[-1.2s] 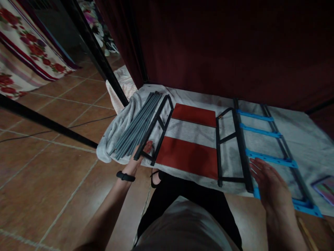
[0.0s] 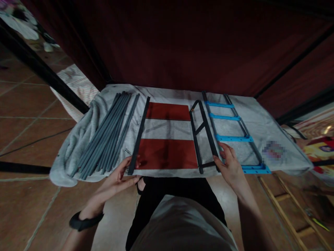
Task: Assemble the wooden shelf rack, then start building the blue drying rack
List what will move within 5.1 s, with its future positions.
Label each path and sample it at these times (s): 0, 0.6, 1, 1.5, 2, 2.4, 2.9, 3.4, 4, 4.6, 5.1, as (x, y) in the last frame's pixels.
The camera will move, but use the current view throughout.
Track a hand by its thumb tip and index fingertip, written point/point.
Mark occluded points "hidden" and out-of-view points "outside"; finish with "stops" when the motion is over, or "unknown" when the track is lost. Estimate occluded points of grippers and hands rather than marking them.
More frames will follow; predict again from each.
black metal side frame: (140, 132) (132, 131) (133, 132) (132, 130) (134, 132) (134, 132) (133, 131) (135, 134) stops
wide red-brown wooden shelf board: (166, 154) (165, 155) (167, 155) (169, 160) (169, 167) (169, 166) (169, 168) (169, 168) (165, 173) stops
left hand: (139, 177)/(137, 158) (121, 161)/(127, 155) (123, 161)/(129, 155) (115, 156)/(122, 153) (117, 156)/(131, 152) (113, 156)/(131, 154) (108, 156)/(130, 154) (115, 160)/(120, 159) (123, 157)/(128, 156) (127, 153)/(131, 153) (116, 162)/(116, 163)
right hand: (214, 156)/(218, 143) (171, 143)/(169, 140) (170, 141)/(171, 141) (174, 154)/(175, 150) (172, 164)/(173, 161) (172, 164)/(171, 160) (154, 166)/(148, 161) (145, 166)/(135, 156) (142, 169)/(131, 160) stops

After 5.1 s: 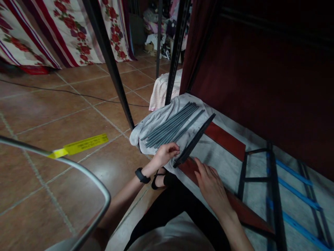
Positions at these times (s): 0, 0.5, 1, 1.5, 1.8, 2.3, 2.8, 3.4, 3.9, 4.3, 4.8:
black metal side frame: (195, 139) (195, 138) (194, 139) (195, 140) (195, 140) (197, 140) (198, 141) (202, 141) stops
left hand: (179, 152)/(178, 153) (180, 155)/(182, 160) (181, 153)/(185, 156) (183, 155)/(187, 152) (183, 155)/(187, 152) (185, 156)/(186, 154) (187, 156)/(186, 153) (190, 157)/(186, 154) stops
right hand: (197, 173)/(194, 160) (193, 167)/(188, 157) (192, 166)/(185, 158) (192, 165)/(186, 158) (192, 165)/(186, 158) (193, 165)/(187, 158) (193, 166)/(189, 159) (194, 166)/(191, 165) stops

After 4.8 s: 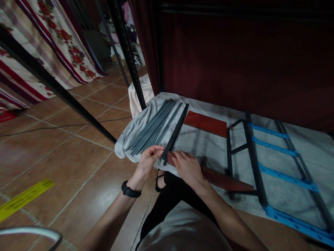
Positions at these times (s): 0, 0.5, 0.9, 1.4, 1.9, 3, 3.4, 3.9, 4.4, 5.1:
left hand: (165, 151)/(164, 150) (164, 149)/(163, 149) (163, 157)/(164, 159) (162, 163)/(164, 163) (164, 160)/(163, 160) stops
right hand: (174, 158)/(173, 158) (173, 158)/(173, 157) (174, 158)/(173, 158) (171, 158)/(166, 147) (174, 154)/(166, 145) stops

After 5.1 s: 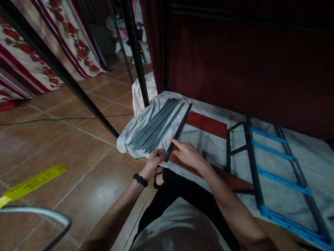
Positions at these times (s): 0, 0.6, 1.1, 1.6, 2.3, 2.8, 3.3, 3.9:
left hand: (168, 156)/(166, 156) (168, 157)/(165, 158) (168, 158)/(166, 157) (167, 158)/(166, 156) (167, 159)/(166, 158) (166, 143)/(165, 150) (169, 146)/(167, 144) (166, 145)/(166, 143)
right hand: (175, 151)/(169, 140) (175, 151)/(169, 140) (175, 151)/(169, 140) (175, 151)/(168, 140) (174, 152)/(167, 141) (174, 152)/(167, 142) (173, 153)/(167, 141) (183, 158)/(179, 147)

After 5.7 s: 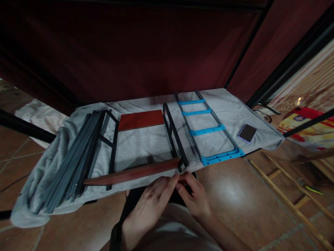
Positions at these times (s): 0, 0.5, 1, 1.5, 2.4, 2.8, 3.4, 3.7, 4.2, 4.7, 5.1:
left hand: (168, 193)/(180, 177) (174, 166)/(175, 153) (172, 164)/(180, 154) (173, 163)/(177, 158) (173, 163)/(177, 159) (172, 163)/(176, 158) (173, 162)/(180, 153) stops
right hand: (176, 186)/(173, 185) (201, 156)/(199, 157) (189, 159)/(186, 159) (187, 156)/(184, 157) (185, 158)/(183, 160) (183, 155)/(184, 165) stops

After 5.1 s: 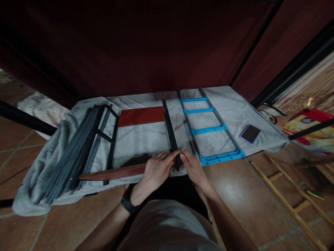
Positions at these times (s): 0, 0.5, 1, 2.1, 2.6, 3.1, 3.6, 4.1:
right hand: (181, 155)/(181, 162) (186, 158)/(182, 160) (182, 166)/(176, 164) (179, 164)/(179, 165) (179, 163)/(178, 166) unknown

